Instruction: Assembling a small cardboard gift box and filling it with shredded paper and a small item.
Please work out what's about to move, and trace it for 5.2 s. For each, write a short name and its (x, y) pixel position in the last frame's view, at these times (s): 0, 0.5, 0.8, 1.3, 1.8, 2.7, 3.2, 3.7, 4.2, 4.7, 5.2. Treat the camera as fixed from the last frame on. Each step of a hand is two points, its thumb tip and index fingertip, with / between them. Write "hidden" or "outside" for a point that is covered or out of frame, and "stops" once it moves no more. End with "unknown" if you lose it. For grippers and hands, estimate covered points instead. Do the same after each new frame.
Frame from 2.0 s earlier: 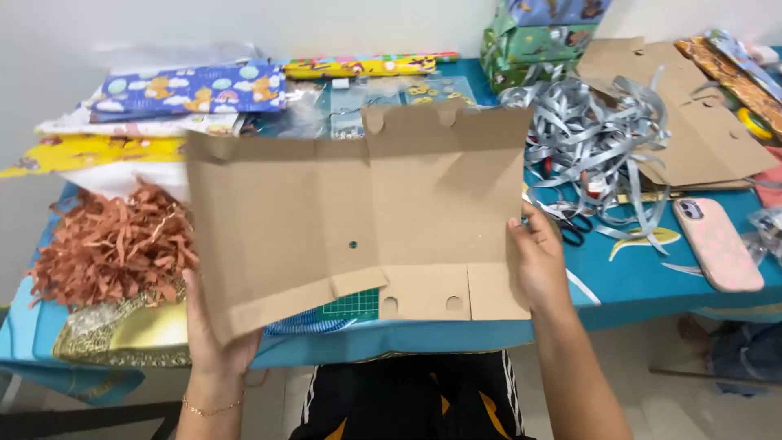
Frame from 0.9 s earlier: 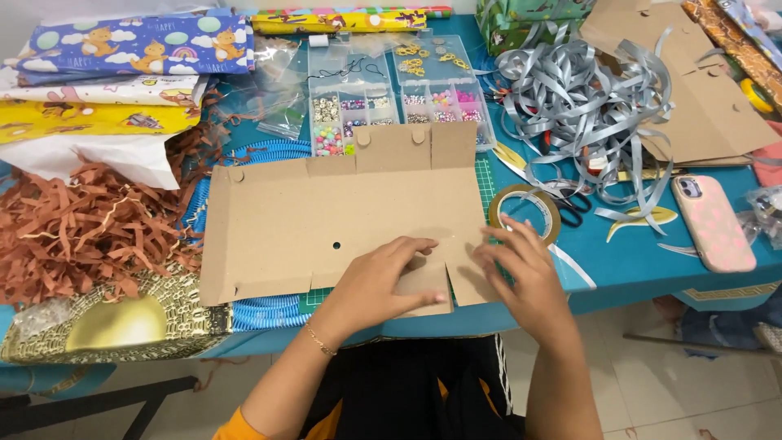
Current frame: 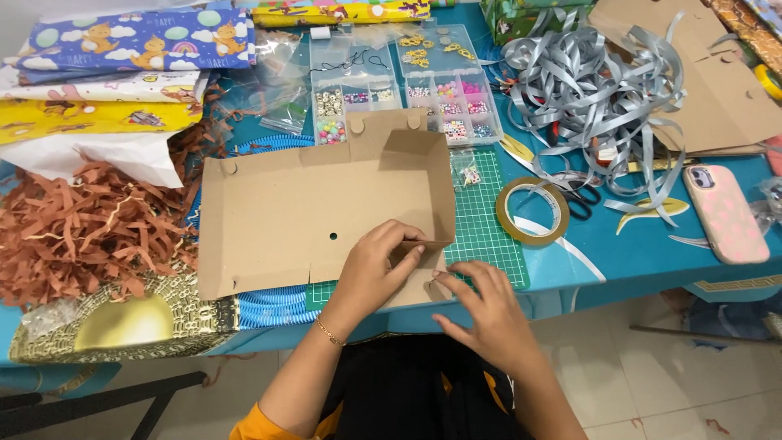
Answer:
brown cardboard gift box: (330, 214) (325, 207) (326, 214) (321, 213) (326, 218) (321, 219) (326, 213) (352, 210) stops
left hand: (420, 248)/(424, 245) (430, 240)/(433, 244) (429, 244)/(432, 248) (426, 241)/(433, 246) (429, 273)/(434, 251) (357, 303)/(341, 255) (318, 268)/(311, 253) (365, 261)/(371, 249) (378, 260)/(389, 242) (380, 263)/(395, 243) (380, 259)/(395, 232)
right hand: (433, 315)/(436, 276) (441, 279)/(430, 279) (440, 255)/(431, 262) (436, 254)/(430, 260) (447, 259)/(441, 245) (411, 273)/(413, 243) (374, 274)/(366, 276) (379, 270)/(382, 281) stops

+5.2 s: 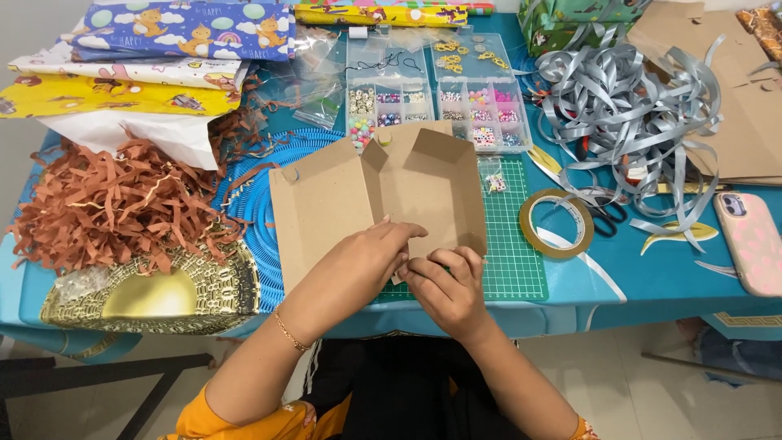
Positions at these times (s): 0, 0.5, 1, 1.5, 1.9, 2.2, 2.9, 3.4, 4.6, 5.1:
brown cardboard gift box: (381, 203) (375, 212) (373, 210) (381, 213) (403, 214) (397, 227) (378, 234) (367, 228) (388, 222) (389, 217)
left hand: (402, 257)/(419, 232) (411, 303)/(395, 255) (388, 269)/(388, 274) (385, 266)/(398, 267) (336, 248)/(351, 248) (319, 217)/(330, 205) (393, 307)/(384, 311) (346, 312)/(337, 319) (376, 303)/(379, 270) (364, 310)/(383, 293)
right hand: (404, 266)/(407, 279) (414, 273)/(407, 257) (411, 270)/(414, 274) (463, 190)/(463, 150) (518, 280)/(518, 263) (442, 343)/(432, 322) (425, 340)/(420, 330) (372, 328)/(368, 332) (384, 315)/(383, 321) (384, 315)/(377, 314)

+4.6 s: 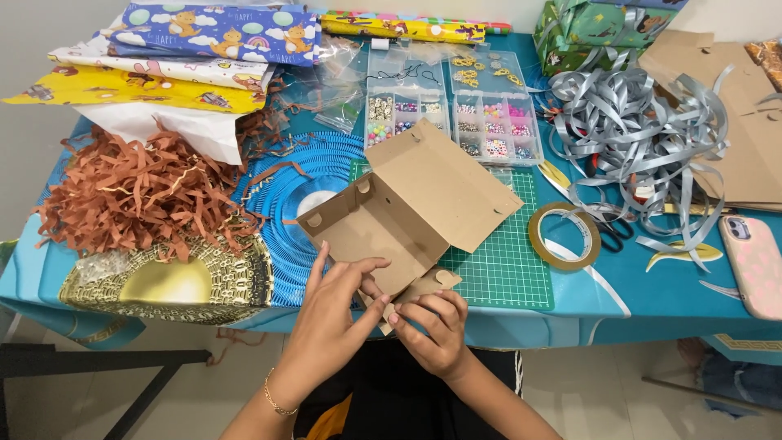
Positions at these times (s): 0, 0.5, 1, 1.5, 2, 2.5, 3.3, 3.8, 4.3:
brown cardboard gift box: (403, 220) (405, 215) (405, 214) (407, 212) (406, 217) (400, 218) (400, 219) (430, 193) (462, 192)
left hand: (388, 297)/(392, 265) (376, 303)/(395, 288) (383, 314)/(376, 311) (411, 303)/(394, 277) (427, 256)/(423, 257) (422, 255)/(422, 261) (424, 282)/(421, 276) (434, 263)/(431, 228) (376, 170)/(386, 127)
right hand: (393, 311)/(393, 317) (394, 311)/(388, 309) (400, 305)/(391, 301) (470, 289)/(464, 295) (439, 273)/(432, 272) (439, 276)/(432, 278) (440, 273)/(432, 275) (489, 209)/(489, 192) (506, 132)/(537, 84)

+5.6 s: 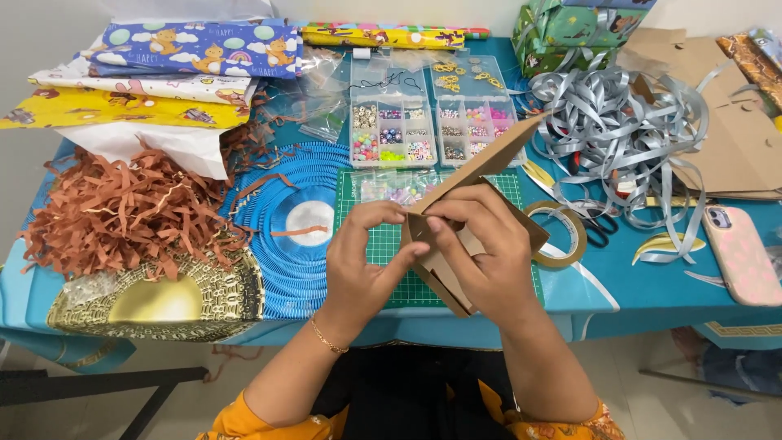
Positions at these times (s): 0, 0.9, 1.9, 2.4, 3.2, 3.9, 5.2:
left hand: (427, 243)/(401, 217) (413, 231)/(406, 229) (411, 229)/(408, 228) (416, 229)/(413, 226) (418, 226)/(417, 224) (430, 233)/(415, 232) (404, 211)/(408, 199)
right hand: (433, 216)/(425, 208) (435, 226)/(425, 227) (439, 228)/(430, 227) (436, 220)/(427, 224) (436, 227)/(431, 229) (434, 224)/(424, 221) (431, 214)/(432, 209)

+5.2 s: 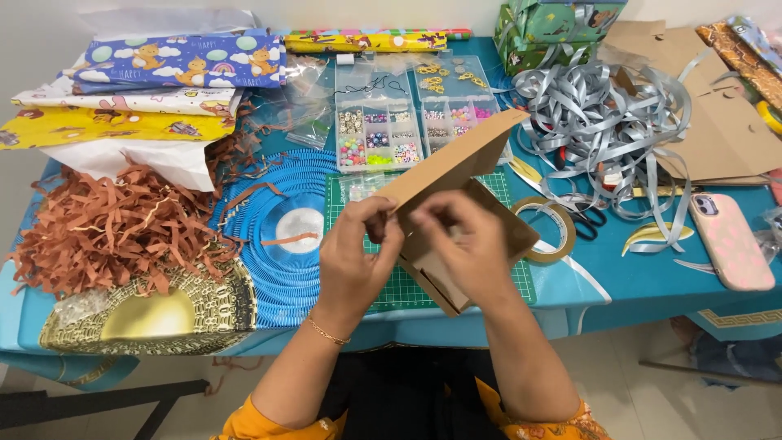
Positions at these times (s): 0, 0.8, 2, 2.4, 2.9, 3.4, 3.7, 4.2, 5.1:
brown cardboard gift box: (459, 205) (417, 229) (380, 255) (379, 255) (376, 255) (377, 255) (384, 254) (402, 243) (430, 225)
left hand: (389, 215)/(392, 203) (327, 191)/(342, 183) (436, 233)/(427, 241) (435, 236)/(426, 238) (434, 228)/(422, 234) (446, 223)/(437, 224) (446, 224)/(442, 221) (308, 269)/(253, 212) (367, 185)/(359, 173)
right hand: (418, 217)/(418, 212) (498, 171)/(502, 151) (473, 213)/(459, 205) (458, 226)/(453, 222) (464, 216)/(453, 218) (461, 220)/(459, 216) (452, 218)/(466, 199) (475, 199)/(487, 182) (497, 192)/(526, 178)

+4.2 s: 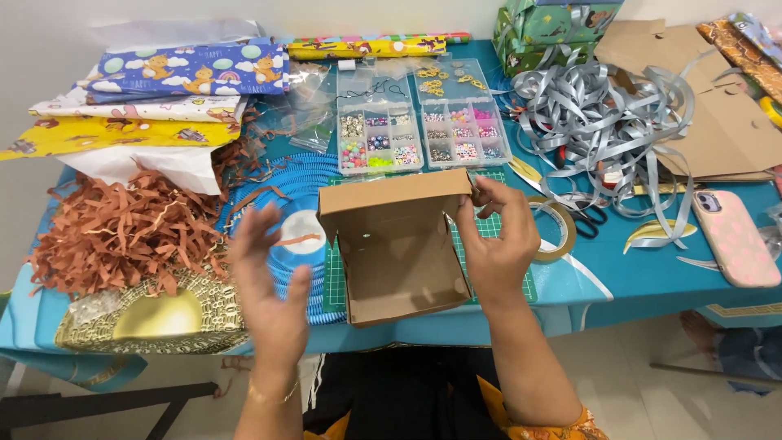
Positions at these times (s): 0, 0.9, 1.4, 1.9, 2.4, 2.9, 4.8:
brown cardboard gift box: (398, 242) (427, 224) (417, 226) stops
bunch of rust-brown shredded paper: (128, 235) (128, 235) (128, 235) (100, 231) (130, 221) (124, 211) hidden
left hand: (303, 265)/(251, 211) (364, 185)/(358, 175) (279, 226)/(269, 192) (182, 244)/(79, 217) (170, 258)/(118, 230) (173, 238)/(23, 245) (209, 241)/(105, 170)
right hand: (469, 197)/(480, 180) (490, 190)/(519, 175) (446, 270)/(450, 249) (178, 245)/(130, 209) (153, 182)/(119, 170) (172, 132)/(137, 139) unknown

